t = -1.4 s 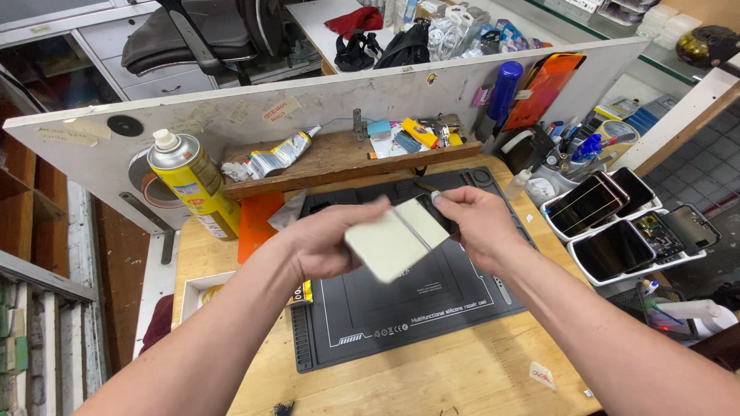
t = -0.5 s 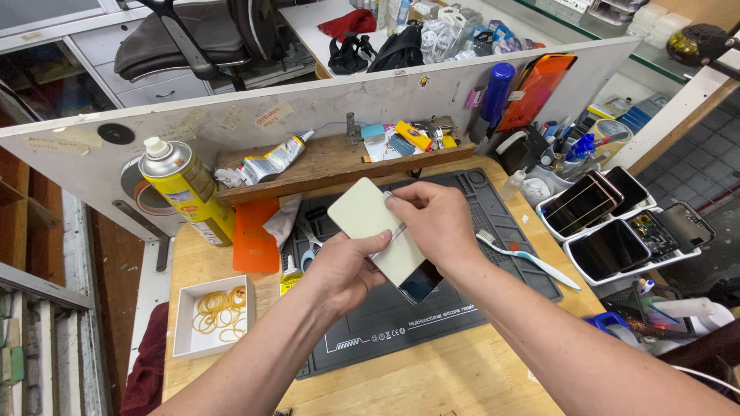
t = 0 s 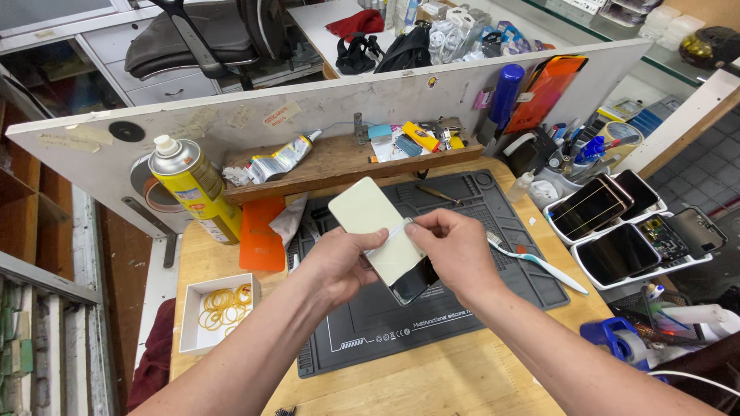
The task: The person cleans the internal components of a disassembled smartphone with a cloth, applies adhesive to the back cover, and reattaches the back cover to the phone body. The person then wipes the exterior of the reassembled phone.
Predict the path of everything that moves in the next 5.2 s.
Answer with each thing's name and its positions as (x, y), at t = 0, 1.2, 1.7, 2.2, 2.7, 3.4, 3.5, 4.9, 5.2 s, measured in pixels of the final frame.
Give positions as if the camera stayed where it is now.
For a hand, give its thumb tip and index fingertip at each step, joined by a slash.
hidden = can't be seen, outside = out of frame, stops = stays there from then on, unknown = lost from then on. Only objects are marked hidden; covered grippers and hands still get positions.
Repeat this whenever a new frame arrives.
cream flip smartphone: (384, 239) (403, 275) (311, 269) (270, 262) (281, 264) (379, 259) (394, 258) (399, 274) (407, 270)
small crumpled white cloth: (408, 222) (364, 213) (296, 184) hidden hidden (429, 189) (451, 215) (393, 250) (392, 251)
left hand: (387, 235)/(392, 227) (409, 246)/(412, 249) (298, 236)/(316, 238) (255, 230)/(273, 230) (270, 233)/(289, 235) (362, 248)/(368, 247) (373, 251)/(380, 250) (398, 266)/(404, 262) (404, 274)/(407, 262)
right hand: (407, 228)/(408, 228) (382, 214)/(377, 206) (294, 181)/(293, 169) (132, 152)/(126, 146) (136, 152)/(132, 145) (429, 188)/(430, 179) (451, 211)/(452, 203) (403, 251)/(401, 247) (409, 256)/(405, 248)

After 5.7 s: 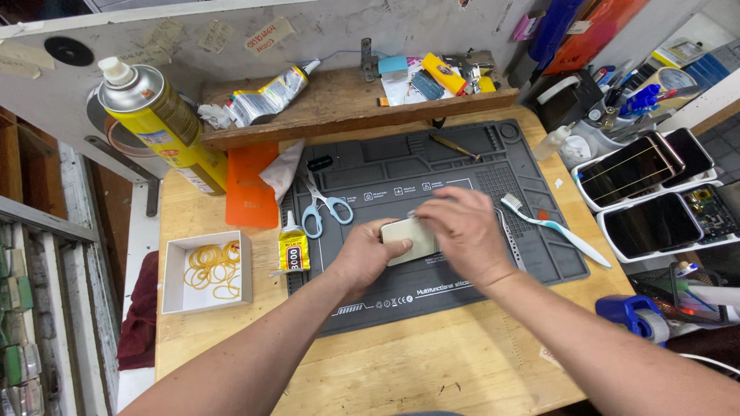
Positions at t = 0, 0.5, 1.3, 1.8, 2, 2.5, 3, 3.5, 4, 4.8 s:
cream flip smartphone: (423, 236) (434, 233) (417, 239) (435, 234) (440, 233) (408, 222) (399, 222) (408, 209) (402, 196) (395, 196)
small crumpled white cloth: (412, 214) (451, 208) (407, 220) (464, 206) (479, 192) (395, 161) (430, 170) (426, 158) (433, 179) (461, 217)
left hand: (410, 244)/(413, 234) (412, 245)/(416, 237) (412, 246)/(414, 238) (411, 248)/(414, 241) (420, 249)/(422, 238) (426, 206)/(421, 200) (416, 205)/(417, 197) (406, 179)/(409, 170) (390, 166)/(401, 164) (362, 161)/(384, 163)
right hand: (426, 222)/(421, 214) (463, 215)/(459, 206) (426, 229)/(420, 220) (469, 212)/(465, 201) (480, 196)/(479, 187) (411, 163)/(405, 153) (434, 172)/(432, 159) (427, 164)/(429, 159) (434, 180)/(438, 176) (441, 230)/(431, 226)

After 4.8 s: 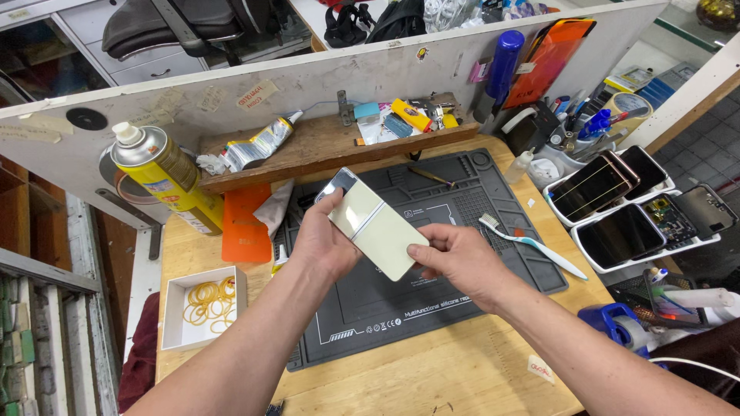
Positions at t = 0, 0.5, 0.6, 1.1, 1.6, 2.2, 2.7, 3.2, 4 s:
cream flip smartphone: (370, 223) (382, 230) (380, 232) (397, 235) (409, 233) (409, 236) (406, 227) (408, 220) (379, 238)
small crumpled white cloth: (424, 236) (442, 258) stops
left hand: (340, 195)/(360, 195) (364, 197)/(385, 204) (364, 196)/(382, 202) (400, 202)/(410, 227) (420, 215)/(405, 218) (391, 238)/(399, 237) (390, 233)/(394, 231) (399, 237)/(393, 223) (372, 240)/(369, 233)
right hand: (411, 249)/(403, 247) (421, 236)/(422, 224) (420, 237)/(422, 227) (421, 231)/(423, 214) (435, 210)/(425, 204) (430, 220)/(424, 221) (418, 230)/(416, 213) (420, 232)/(410, 214) (443, 220)/(440, 210)

